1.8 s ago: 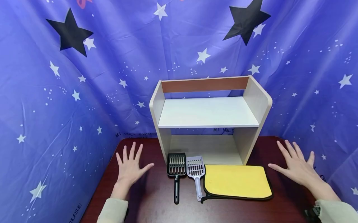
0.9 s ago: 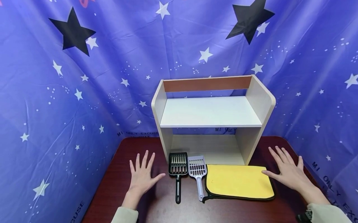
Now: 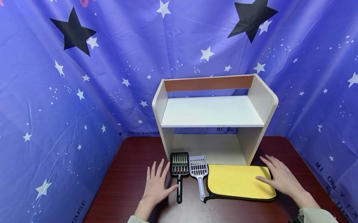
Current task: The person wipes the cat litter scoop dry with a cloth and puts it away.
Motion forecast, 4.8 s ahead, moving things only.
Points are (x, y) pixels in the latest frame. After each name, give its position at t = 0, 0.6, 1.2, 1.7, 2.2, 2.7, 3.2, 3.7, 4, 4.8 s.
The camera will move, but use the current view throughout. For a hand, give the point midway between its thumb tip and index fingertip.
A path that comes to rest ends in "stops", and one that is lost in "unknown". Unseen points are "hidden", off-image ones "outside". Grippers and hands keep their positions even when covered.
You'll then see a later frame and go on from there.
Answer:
light purple litter scoop: (199, 173) (199, 173) (199, 173) (199, 173) (198, 172) (195, 167) (196, 163) (199, 160) (202, 162) (210, 172)
yellow cloth with black trim: (241, 181) (241, 181) (241, 181) (241, 181) (238, 182) (239, 182) (234, 178) (225, 173) (223, 173) (223, 176)
left hand: (176, 175) (192, 179) (202, 184) (202, 186) (198, 185) (194, 179) (191, 175) (191, 172) (195, 174) (207, 180)
right hand: (263, 169) (250, 174) (241, 171) (241, 170) (243, 173) (250, 172) (244, 165) (231, 163) (225, 163) (222, 161)

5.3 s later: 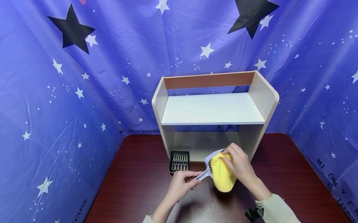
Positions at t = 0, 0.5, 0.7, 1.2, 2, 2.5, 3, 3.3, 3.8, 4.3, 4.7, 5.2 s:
light purple litter scoop: (210, 169) (206, 169) (205, 168) (206, 166) (207, 168) (206, 168) (206, 167) (207, 169) (207, 169) (205, 168) (203, 168) (206, 174)
yellow cloth with black trim: (223, 173) (227, 169) (227, 166) (219, 170) (221, 170) (224, 168) (221, 170) (219, 171) (220, 172) (222, 170) (227, 167) (228, 159)
left hand: (205, 179) (199, 180) (197, 177) (202, 175) (202, 177) (199, 178) (199, 177) (202, 177) (202, 178) (198, 179) (192, 178) (191, 176)
right hand: (226, 156) (232, 154) (232, 153) (220, 158) (224, 155) (230, 153) (225, 157) (221, 159) (223, 157) (227, 156) (234, 153) (234, 150)

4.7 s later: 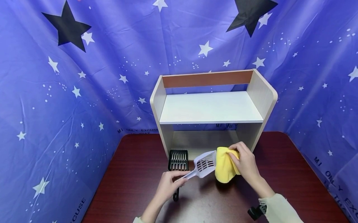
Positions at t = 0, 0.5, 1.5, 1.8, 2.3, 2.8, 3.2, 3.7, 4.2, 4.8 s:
light purple litter scoop: (201, 167) (205, 173) (208, 175) (206, 172) (200, 168) (212, 177) (208, 175) (200, 170) (200, 172) (203, 173)
yellow cloth with black trim: (226, 165) (227, 157) (219, 168) (224, 170) (231, 172) (218, 166) (218, 166) (226, 172) (227, 167) (206, 160)
left hand: (191, 177) (190, 175) (192, 173) (190, 172) (185, 169) (195, 175) (192, 173) (185, 170) (186, 172) (189, 170)
right hand: (232, 151) (233, 148) (221, 163) (225, 162) (232, 161) (221, 162) (219, 163) (226, 163) (229, 158) (216, 164)

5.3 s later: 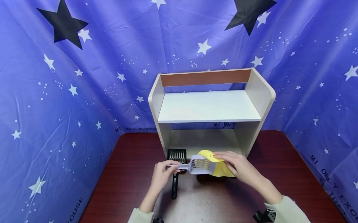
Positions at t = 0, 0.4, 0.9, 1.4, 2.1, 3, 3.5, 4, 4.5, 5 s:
light purple litter scoop: (196, 165) (195, 165) (205, 173) (196, 165) (195, 152) (200, 154) (204, 153) (200, 154) (203, 155) (201, 150)
yellow cloth with black trim: (218, 165) (222, 167) (213, 165) (222, 171) (219, 164) (217, 163) (215, 171) (222, 163) (222, 159) (215, 170)
left hand: (182, 166) (180, 166) (189, 170) (180, 166) (183, 164) (203, 171) (208, 170) (203, 171) (205, 173) (205, 169)
right hand: (222, 160) (227, 159) (216, 162) (223, 160) (228, 153) (220, 159) (215, 166) (230, 154) (226, 153) (215, 164)

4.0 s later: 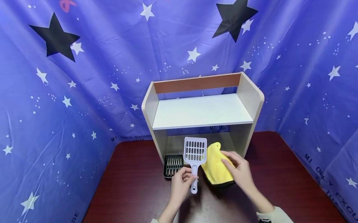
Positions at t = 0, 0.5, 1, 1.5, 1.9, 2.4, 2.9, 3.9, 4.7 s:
light purple litter scoop: (195, 158) (198, 159) (196, 154) (187, 147) (175, 123) (169, 110) stops
black litter scoop: (173, 172) (173, 172) (173, 172) (173, 172) (173, 172) (173, 172) (173, 172) (174, 173) (197, 170)
yellow cloth with black trim: (216, 166) (217, 162) (210, 174) (210, 174) (213, 177) (213, 179) (215, 180) (218, 180) (213, 181)
left hand: (199, 175) (201, 178) (200, 173) (191, 165) (178, 139) (170, 120) (165, 119) (176, 191) (187, 185)
right hand: (224, 157) (220, 155) (210, 167) (217, 166) (220, 168) (219, 171) (220, 171) (224, 170) (215, 169)

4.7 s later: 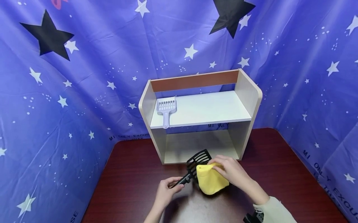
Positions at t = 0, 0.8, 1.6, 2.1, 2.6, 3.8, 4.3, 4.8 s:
black litter scoop: (195, 168) (202, 175) (198, 179) (197, 179) (194, 178) (190, 171) (191, 159) (191, 157)
yellow cloth with black trim: (211, 179) (217, 175) (215, 155) (206, 166) (221, 172) (223, 177) (216, 164) (210, 165)
left hand: (186, 183) (195, 188) (185, 188) (182, 184) (179, 184) (174, 177) (180, 174) (193, 173)
right hand: (213, 167) (221, 159) (220, 149) (209, 163) (222, 161) (223, 166) (222, 157) (213, 162)

